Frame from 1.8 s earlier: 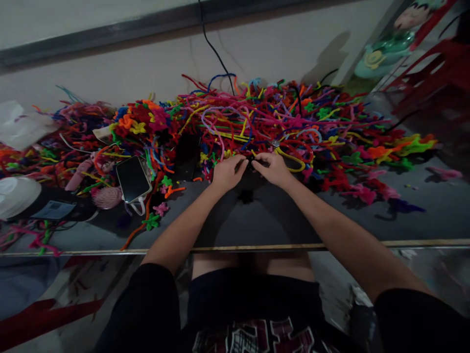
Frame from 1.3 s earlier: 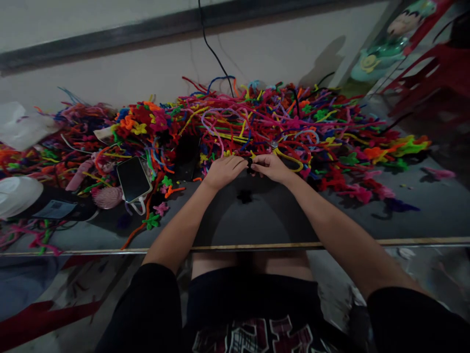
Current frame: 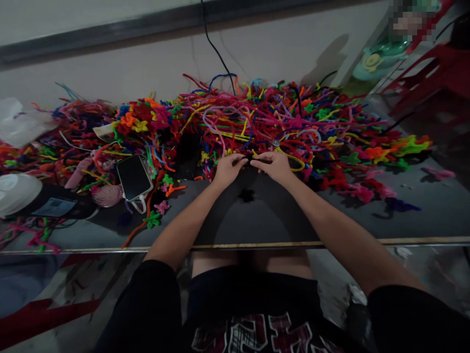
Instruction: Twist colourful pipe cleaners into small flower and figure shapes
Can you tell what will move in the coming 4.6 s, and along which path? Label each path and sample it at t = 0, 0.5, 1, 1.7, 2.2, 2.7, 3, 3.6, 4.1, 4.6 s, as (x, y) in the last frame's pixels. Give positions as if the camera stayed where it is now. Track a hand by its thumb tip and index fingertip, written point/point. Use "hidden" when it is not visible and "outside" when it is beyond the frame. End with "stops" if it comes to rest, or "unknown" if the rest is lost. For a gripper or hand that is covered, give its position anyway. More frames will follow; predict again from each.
right hand: (251, 161)/(253, 161) (257, 155)/(255, 161) (252, 160)/(252, 163) (252, 165)/(250, 160) (252, 164)/(251, 160) (252, 163)/(251, 162) (253, 162)/(252, 162) (253, 161)/(251, 157) (253, 161)/(251, 161) (257, 154)/(256, 148)

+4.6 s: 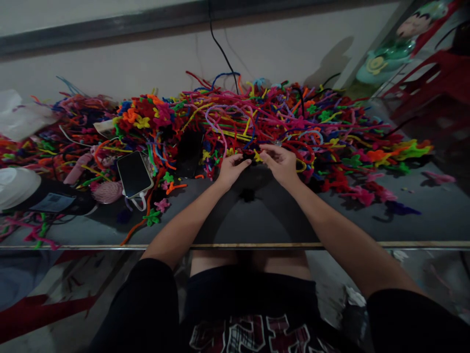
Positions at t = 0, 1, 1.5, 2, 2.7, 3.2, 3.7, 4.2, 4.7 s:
left hand: (253, 159)/(247, 163) (252, 163)/(251, 163) (253, 157)/(249, 158) (250, 158)/(251, 154) (247, 167)/(249, 166) (249, 162)/(245, 161) (251, 166)/(247, 166) (247, 164)/(246, 163) (247, 164)/(249, 162)
right hand: (259, 154)/(258, 148) (255, 160)/(253, 160) (257, 156)/(257, 155) (254, 156)/(255, 159) (252, 168)/(255, 169) (253, 161)/(255, 169) (253, 159)/(255, 169) (253, 160)/(256, 170) (253, 162)/(254, 160)

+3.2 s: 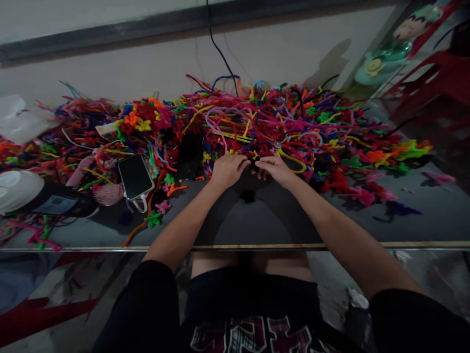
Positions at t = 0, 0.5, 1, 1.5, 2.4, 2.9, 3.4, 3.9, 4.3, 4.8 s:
right hand: (253, 162)/(256, 170) (253, 161)/(255, 170) (253, 161)/(256, 171) (253, 163)/(254, 162) (254, 160)/(261, 167) (252, 163)/(255, 167) (254, 159)/(256, 160) (253, 160)/(254, 160) (255, 157)/(252, 160) (257, 158)/(255, 164)

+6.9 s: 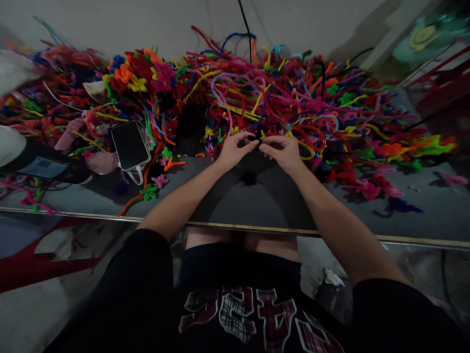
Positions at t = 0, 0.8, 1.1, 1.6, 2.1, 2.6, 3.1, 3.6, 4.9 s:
left hand: (259, 143)/(256, 139) (257, 141)/(256, 137) (262, 146)/(260, 146) (266, 145)/(259, 151) (261, 147)/(260, 144) (259, 144)/(258, 144) (261, 147)/(260, 145) (262, 149)/(259, 147) (258, 147)/(257, 141)

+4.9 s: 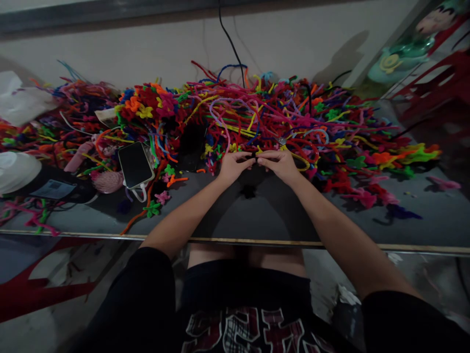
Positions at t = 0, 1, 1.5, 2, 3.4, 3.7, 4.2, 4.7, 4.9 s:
left hand: (256, 160)/(255, 155) (252, 154)/(251, 151) (256, 155)/(259, 152) (255, 155)/(257, 151) (256, 160)/(256, 158) (260, 166)/(251, 164) (253, 164)/(260, 154) (255, 163)/(257, 158) (257, 162)/(253, 154)

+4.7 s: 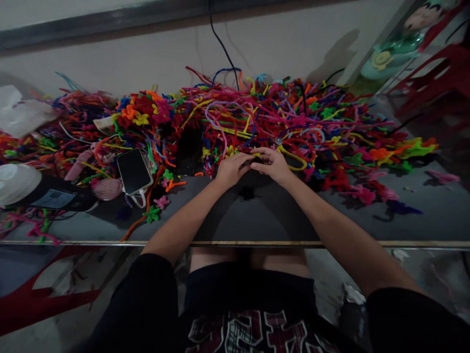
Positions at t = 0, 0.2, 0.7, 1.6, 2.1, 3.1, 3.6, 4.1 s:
left hand: (252, 165)/(254, 159) (254, 163)/(250, 155) (248, 161)/(249, 156) (251, 177)/(252, 167) (253, 167)/(253, 156) (251, 163)/(251, 158) stops
right hand: (250, 165)/(251, 154) (254, 158)/(252, 152) (251, 163)/(252, 172) (254, 158)/(250, 156) (252, 160)/(252, 160) (256, 159)/(253, 155) (257, 158)/(251, 153) (257, 158)/(250, 153)

